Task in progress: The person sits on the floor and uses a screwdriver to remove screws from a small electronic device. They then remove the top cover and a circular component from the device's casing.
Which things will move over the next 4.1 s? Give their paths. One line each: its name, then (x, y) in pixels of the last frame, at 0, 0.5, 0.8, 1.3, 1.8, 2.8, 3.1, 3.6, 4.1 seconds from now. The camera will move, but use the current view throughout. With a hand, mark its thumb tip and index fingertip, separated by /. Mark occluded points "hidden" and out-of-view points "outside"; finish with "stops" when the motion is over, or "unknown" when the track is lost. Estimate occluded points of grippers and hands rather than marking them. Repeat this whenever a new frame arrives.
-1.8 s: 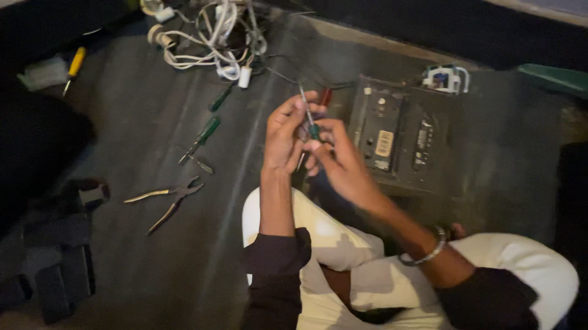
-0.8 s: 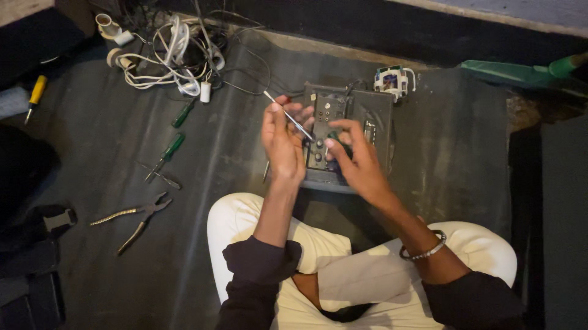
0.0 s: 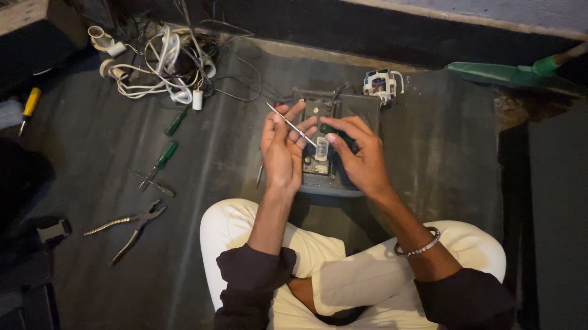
green screwdriver handle: (336, 132) (354, 126) (358, 124) (360, 127) (352, 133) stops
metal screwdriver shaft: (291, 125) (321, 127) (324, 126) (318, 131) (324, 133) (322, 136) (323, 137) (322, 135) (326, 137)
left hand: (275, 117)/(286, 110) (321, 131)/(330, 117) (319, 134)/(330, 117) (313, 142)/(331, 123) (317, 135)/(321, 128) (325, 140)/(329, 132) (321, 139)/(330, 131) (325, 140)/(324, 128) (325, 141)/(325, 134)
right hand: (328, 138)/(324, 119) (342, 130)/(342, 116) (350, 127)/(348, 114) (352, 131)/(346, 121) (344, 140)/(343, 126) stops

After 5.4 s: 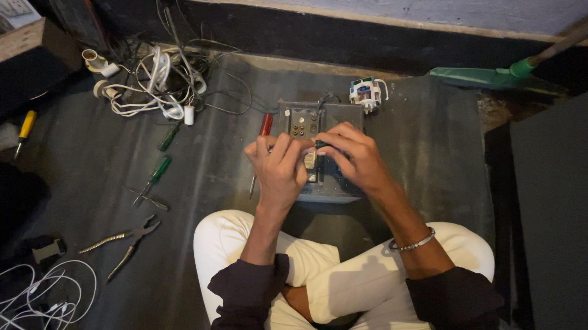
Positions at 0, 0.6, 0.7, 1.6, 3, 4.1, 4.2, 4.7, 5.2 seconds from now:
green screwdriver handle: (329, 144) (339, 131) (338, 126) (323, 79) (295, 71) (278, 72) (281, 72) stops
metal screwdriver shaft: hidden (304, 135) (304, 134) (300, 102) (287, 99) stops
left hand: (306, 151)/(310, 145) (302, 139)/(305, 129) (299, 138)/(307, 130) (289, 143)/(287, 117) (292, 138)/(285, 115) (296, 120)/(278, 104) (297, 119)/(282, 100) (295, 122)/(286, 102) (295, 123)/(286, 104)
right hand: (321, 151)/(318, 136) (332, 140)/(342, 121) (334, 135)/(343, 112) (311, 87)/(319, 57) (290, 82)/(296, 55) (268, 74)/(271, 56) (274, 70)/(275, 55) (277, 67)/(281, 47) (271, 74)/(274, 54)

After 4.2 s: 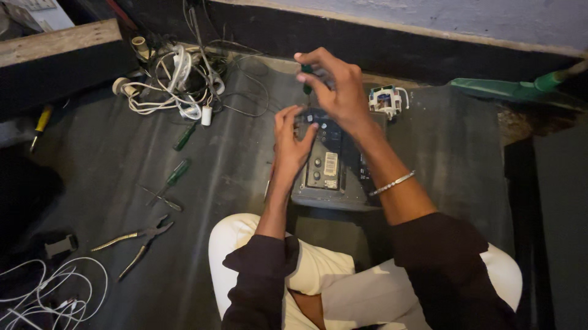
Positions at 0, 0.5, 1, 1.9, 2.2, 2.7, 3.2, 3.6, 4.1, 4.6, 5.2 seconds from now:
green screwdriver handle: (307, 77) (314, 76) (310, 75) (311, 75) (321, 76) (321, 75) (319, 75) (315, 76) (314, 77) (311, 78) (314, 72)
right hand: (300, 75)/(303, 61) (304, 72)/(310, 54) (298, 79)/(303, 60) (310, 71)/(309, 54) (311, 66)/(318, 53) (313, 69)/(322, 53) (312, 68)/(320, 56) (306, 75)/(313, 57) (304, 72)/(314, 57) (304, 71)/(302, 61) (313, 66)/(311, 55)

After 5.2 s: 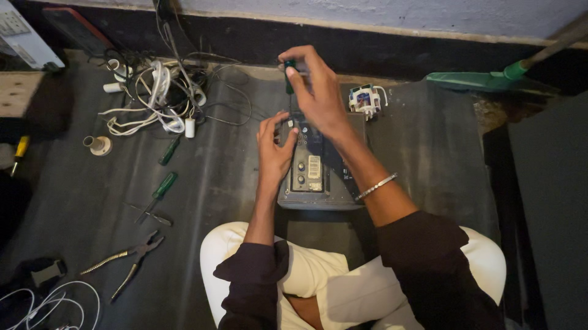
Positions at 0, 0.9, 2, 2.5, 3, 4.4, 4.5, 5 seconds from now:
right hand: (288, 72)/(286, 61) (296, 75)/(301, 57) (278, 81)/(288, 63) (281, 80)/(293, 60) (280, 80)/(292, 64) (278, 95)/(286, 70) (280, 88)/(290, 72) (285, 82)/(291, 67)

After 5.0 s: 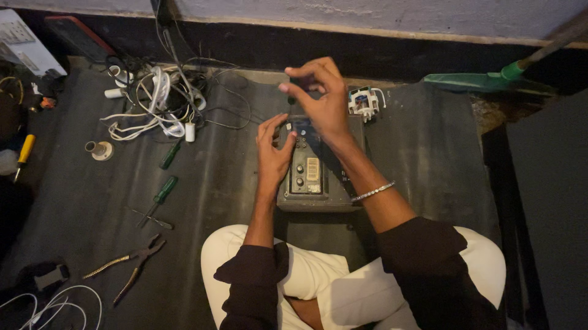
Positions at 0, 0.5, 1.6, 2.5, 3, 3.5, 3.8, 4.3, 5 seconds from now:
green screwdriver handle: (294, 89) (322, 96) (352, 133) (367, 121) (364, 119) (345, 111) (335, 102) (343, 93) (342, 91)
metal screwdriver shaft: (289, 112) (302, 112) (324, 143) (336, 124) (337, 118) (331, 122) (329, 121) (328, 114) (327, 113)
left hand: (296, 134)/(286, 115) (294, 133)/(288, 117) (276, 112)/(274, 110) (265, 147)/(264, 135) (318, 143)/(324, 125) (313, 137)/(318, 119) (312, 135)/(317, 117) stops
right hand: (282, 86)/(287, 71) (328, 96)/(329, 80) (360, 133)/(365, 120) (372, 121)/(382, 111) (365, 120)/(379, 108) (338, 124)/(353, 97) (332, 121)/(341, 90) (335, 106)/(352, 79) (332, 106)/(351, 73)

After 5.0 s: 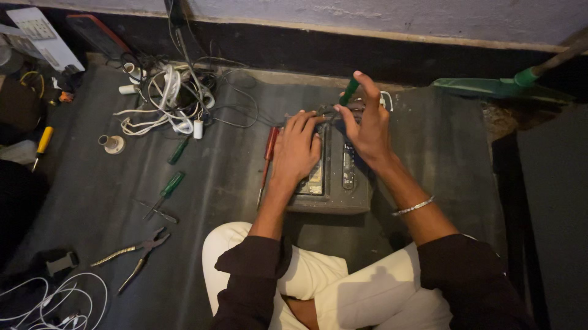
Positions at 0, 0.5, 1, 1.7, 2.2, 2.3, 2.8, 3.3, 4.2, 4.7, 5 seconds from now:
green screwdriver handle: (349, 92) (338, 94) (340, 94) (340, 93) (340, 91) (342, 88) (344, 89) (341, 87) (341, 94) (336, 94) (336, 92)
left hand: (316, 137)/(319, 118) (327, 138)/(318, 116) (338, 142)/(322, 118) stops
right hand: (338, 107)/(358, 74) (329, 106)/(341, 73) (330, 91)/(344, 81) (338, 86)/(344, 78) (340, 88)/(344, 74) (343, 86)/(350, 66) (335, 90)/(348, 74) (340, 90)/(344, 69) (335, 89)/(343, 77) (338, 91)/(335, 80) (338, 89)/(334, 76)

